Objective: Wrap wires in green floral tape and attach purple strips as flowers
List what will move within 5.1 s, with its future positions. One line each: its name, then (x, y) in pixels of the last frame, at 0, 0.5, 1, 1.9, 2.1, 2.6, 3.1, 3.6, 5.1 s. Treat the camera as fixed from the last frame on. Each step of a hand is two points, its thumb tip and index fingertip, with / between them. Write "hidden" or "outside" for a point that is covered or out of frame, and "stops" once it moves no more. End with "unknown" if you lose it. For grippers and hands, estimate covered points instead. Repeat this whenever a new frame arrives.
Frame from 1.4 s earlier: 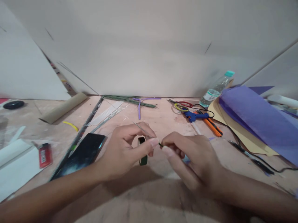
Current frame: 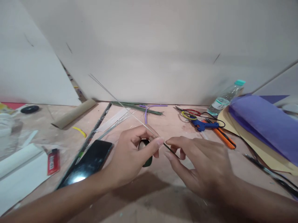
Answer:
thin metal wires partly wrapped in green tape: (140, 121) (145, 128) (148, 132) (148, 134) (145, 134) (145, 136) (145, 137) (145, 136) (145, 140)
green floral tape roll: (145, 153) (149, 152) (148, 154) (156, 160) (151, 157) (149, 156) (149, 157) (149, 162) (154, 165)
left hand: (163, 138)/(158, 152) (170, 146)/(164, 153) (170, 145)/(162, 154) (173, 151)/(167, 156) (170, 151)/(165, 155) (169, 154)/(166, 161) (173, 159)/(168, 163) (173, 158)/(167, 163) (171, 151)/(163, 156)
right hand: (171, 151)/(170, 149) (173, 149)/(171, 158) (172, 152)/(171, 161) (180, 156)/(180, 164) (179, 155)/(178, 164) (173, 161)/(173, 160) (174, 159)/(171, 164) (173, 161)/(172, 170) (178, 154)/(179, 162)

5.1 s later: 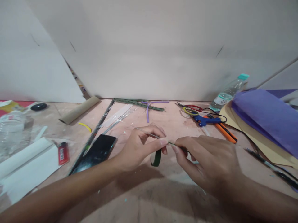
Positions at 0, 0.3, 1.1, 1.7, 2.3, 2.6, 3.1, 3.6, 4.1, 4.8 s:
thin metal wires partly wrapped in green tape: (147, 133) (146, 132) (144, 133) (143, 132) (145, 134) (146, 136) (147, 138) (144, 142) (142, 143) (145, 144)
green floral tape roll: (156, 154) (152, 154) (150, 153) (149, 153) (148, 154) (148, 156) (149, 161) (150, 158) (148, 163) (150, 167)
left hand: (171, 142)/(164, 147) (172, 144)/(163, 146) (168, 140)/(160, 148) (168, 138)/(161, 149) (168, 142)/(162, 148) (169, 142)/(161, 150) (172, 144)/(161, 154) (164, 148)/(162, 153) (164, 148)/(159, 155) (167, 154)/(161, 159)
right hand: (178, 145)/(179, 152) (178, 144)/(179, 151) (178, 144)/(179, 152) (176, 140)/(176, 142) (178, 142)/(178, 149) (179, 141)/(180, 150) (179, 147)/(176, 150) (180, 145)/(177, 151) (174, 148)/(172, 153) (178, 152)/(176, 163)

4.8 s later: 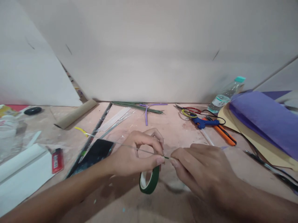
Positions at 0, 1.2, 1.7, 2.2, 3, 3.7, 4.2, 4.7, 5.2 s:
thin metal wires partly wrapped in green tape: (144, 151) (152, 140) (152, 142) (155, 140) (158, 140) (156, 139) (161, 139) (162, 144) (160, 145)
green floral tape roll: (149, 176) (151, 159) (153, 159) (156, 159) (158, 158) (157, 155) (162, 157) (154, 162) (156, 159)
left hand: (167, 162)/(161, 167) (169, 152)/(166, 159) (167, 155)/(165, 159) (170, 152)/(171, 158) (168, 152)/(169, 157) (168, 148)/(168, 154) (170, 151)/(171, 154) (171, 156)/(170, 159) (169, 151)/(165, 157)
right hand: (179, 159)/(176, 171) (177, 154)/(177, 160) (173, 158)/(174, 167) (173, 155)/(173, 158) (174, 157)/(175, 165) (171, 155)/(173, 154) (176, 158)/(176, 164) (177, 159)/(178, 173) (173, 160)/(178, 163)

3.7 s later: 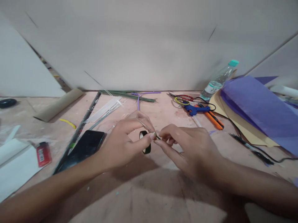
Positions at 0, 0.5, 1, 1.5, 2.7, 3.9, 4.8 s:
thin metal wires partly wrapped in green tape: (144, 126) (149, 126) (149, 131) (148, 132) (146, 127) (147, 128) (153, 134)
green floral tape roll: (145, 142) (149, 144) (141, 149) (144, 146) (143, 135) (142, 140) (149, 144)
left hand: (156, 134)/(156, 141) (158, 137)/(159, 140) (159, 142)/(158, 145) (157, 137)/(153, 143) (156, 135)/(153, 140) (156, 134)/(151, 141) (163, 140)/(156, 144)
right hand: (159, 141)/(161, 141) (164, 144)/(164, 149) (164, 144)/(165, 158) (160, 145)/(166, 148) (158, 149)/(162, 147) (160, 143)/(158, 143) (159, 147)/(164, 159)

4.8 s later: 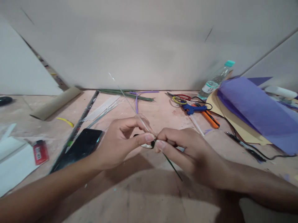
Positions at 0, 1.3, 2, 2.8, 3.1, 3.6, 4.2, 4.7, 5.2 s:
thin metal wires partly wrapped in green tape: (149, 131) (150, 137) (151, 129) (147, 130) (147, 132) (146, 135) (151, 130) (146, 136) (144, 136)
green floral tape roll: (145, 141) (147, 144) (147, 145) (137, 137) (137, 138) (137, 139) (140, 136) (134, 140) (132, 141)
left hand: (158, 137)/(152, 142) (159, 143)/(156, 143) (157, 132)/(152, 135) (150, 132)/(148, 145) (151, 134)/(151, 145) (150, 136)/(150, 145) (154, 132)/(157, 139) (147, 134)/(145, 146) (145, 136)/(147, 143)
right hand: (155, 144)/(160, 156) (156, 148)/(167, 164) (162, 130)/(162, 135) (155, 132)/(156, 137) (155, 134)/(156, 141) (153, 137)/(153, 136) (158, 134)/(157, 140) (149, 139)/(149, 136) (150, 138)/(152, 140)

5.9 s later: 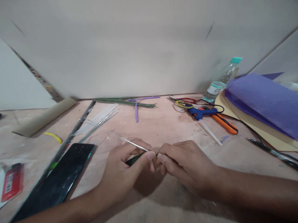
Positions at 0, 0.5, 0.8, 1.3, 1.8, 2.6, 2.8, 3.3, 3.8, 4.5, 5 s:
thin metal wires partly wrapped in green tape: (151, 152) (152, 152) (154, 152) (154, 152) (155, 154) (155, 151) (156, 150) (156, 152) (156, 153) (155, 155) (156, 157)
green floral tape roll: (133, 160) (136, 160) (135, 159) (135, 158) (137, 158) (135, 154) (136, 153) (136, 156) (136, 156) (135, 159) (135, 158)
left hand: (152, 150)/(153, 164) (155, 152)/(157, 165) (155, 152)/(158, 164) (155, 150)/(156, 162) (156, 151)/(157, 164) (153, 148)/(156, 156) (153, 146)/(155, 156) (154, 149)/(157, 161) (155, 149)/(156, 158) (155, 151)/(156, 165) (152, 152)/(156, 161)
right hand: (161, 155)/(159, 170) (159, 160)/(162, 165) (162, 160)/(160, 166) (161, 158)/(156, 168) (158, 161)/(163, 160) (160, 155)/(159, 166) (160, 153)/(156, 166) (158, 156)/(159, 162) (160, 156)/(160, 168) (159, 159)/(162, 164) (162, 160)/(158, 169)

